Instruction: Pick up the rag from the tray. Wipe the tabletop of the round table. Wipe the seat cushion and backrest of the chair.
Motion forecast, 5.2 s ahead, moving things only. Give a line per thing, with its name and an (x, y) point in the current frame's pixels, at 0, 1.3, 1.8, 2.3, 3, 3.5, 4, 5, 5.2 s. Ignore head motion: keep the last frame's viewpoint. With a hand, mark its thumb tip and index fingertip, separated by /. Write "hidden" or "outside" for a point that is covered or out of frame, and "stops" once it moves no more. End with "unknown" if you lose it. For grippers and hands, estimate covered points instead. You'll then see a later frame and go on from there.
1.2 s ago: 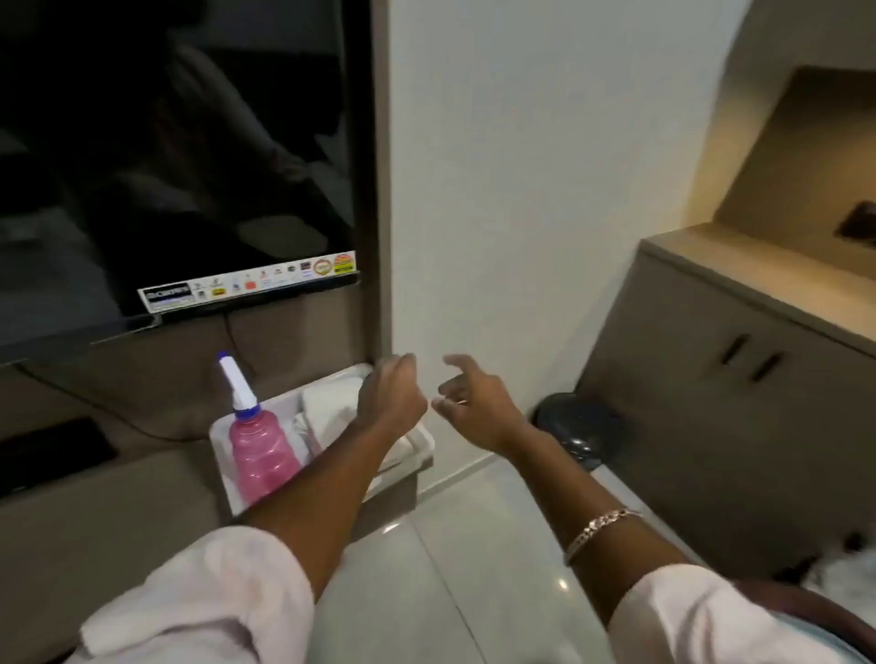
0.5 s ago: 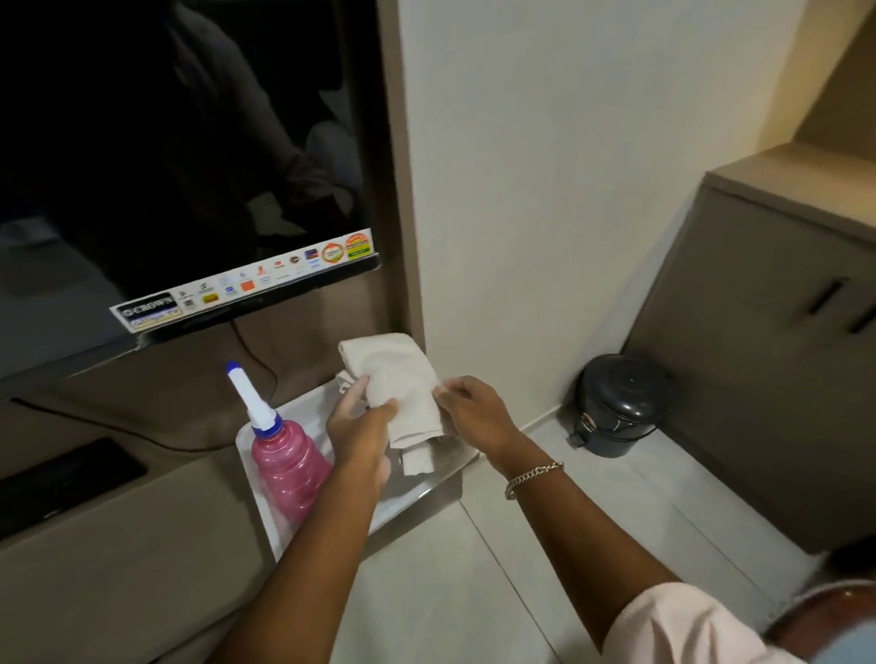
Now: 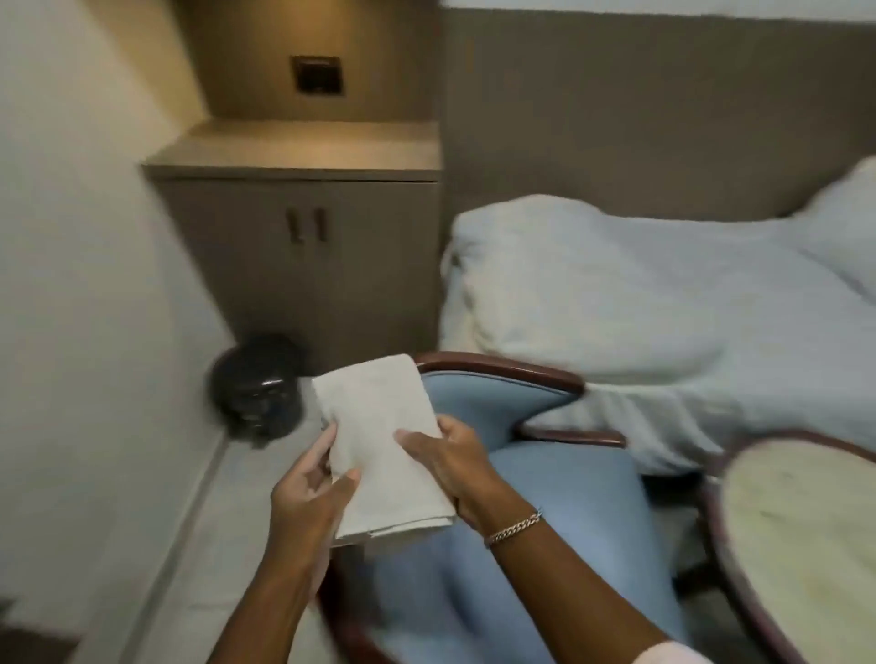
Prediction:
white folded rag: (382, 448) (733, 469) (734, 519) outside (829, 498) (611, 558) (581, 583) (443, 557) (408, 515)
left hand: (361, 476)/(339, 429) (635, 490)/(614, 457) (636, 489)/(615, 457) (778, 509)/(754, 476) (713, 519)/(682, 490) (573, 625)/(509, 624) (550, 628)/(484, 631) (385, 513)/(351, 467) (374, 500)/(347, 458)
right hand: (396, 439)/(405, 432) (705, 471)/(723, 451) (705, 519)/(725, 494) (858, 605)/outside (815, 503)/(812, 491) (591, 576)/(571, 543) (572, 606)/(549, 572) (424, 560)/(413, 525) (374, 535)/(381, 488)

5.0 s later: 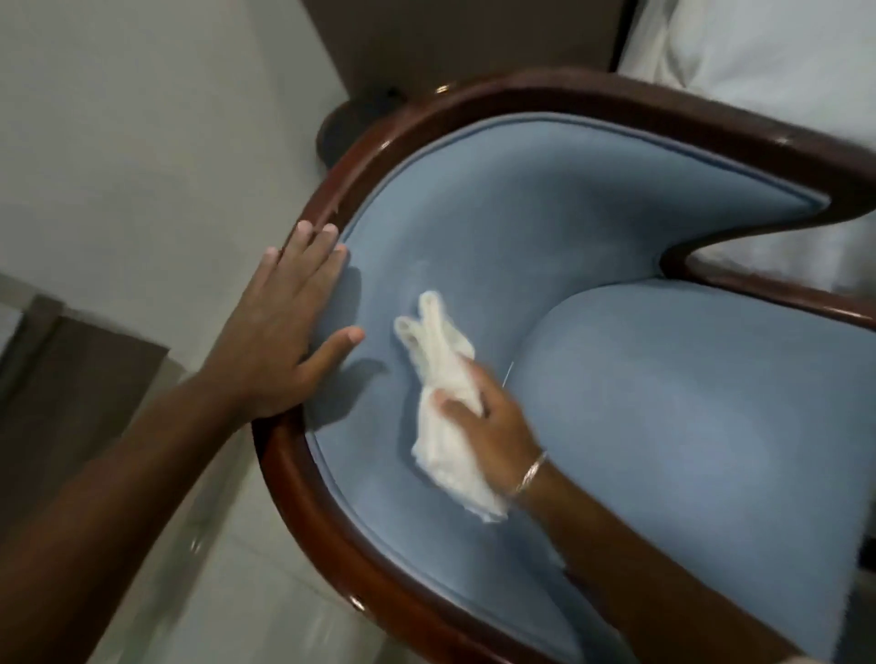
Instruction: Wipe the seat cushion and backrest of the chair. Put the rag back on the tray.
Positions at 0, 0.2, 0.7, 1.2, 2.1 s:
white folded rag: (446, 408) (398, 341) (489, 261) (473, 260) outside
left hand: (358, 325)/(335, 245) (345, 301)/(333, 232) (344, 308)/(339, 233) (343, 318)/(337, 232) outside
right hand: (428, 400)/(430, 352) (354, 349)/(379, 288) (465, 255)/(507, 239) (446, 269)/(487, 248) outside

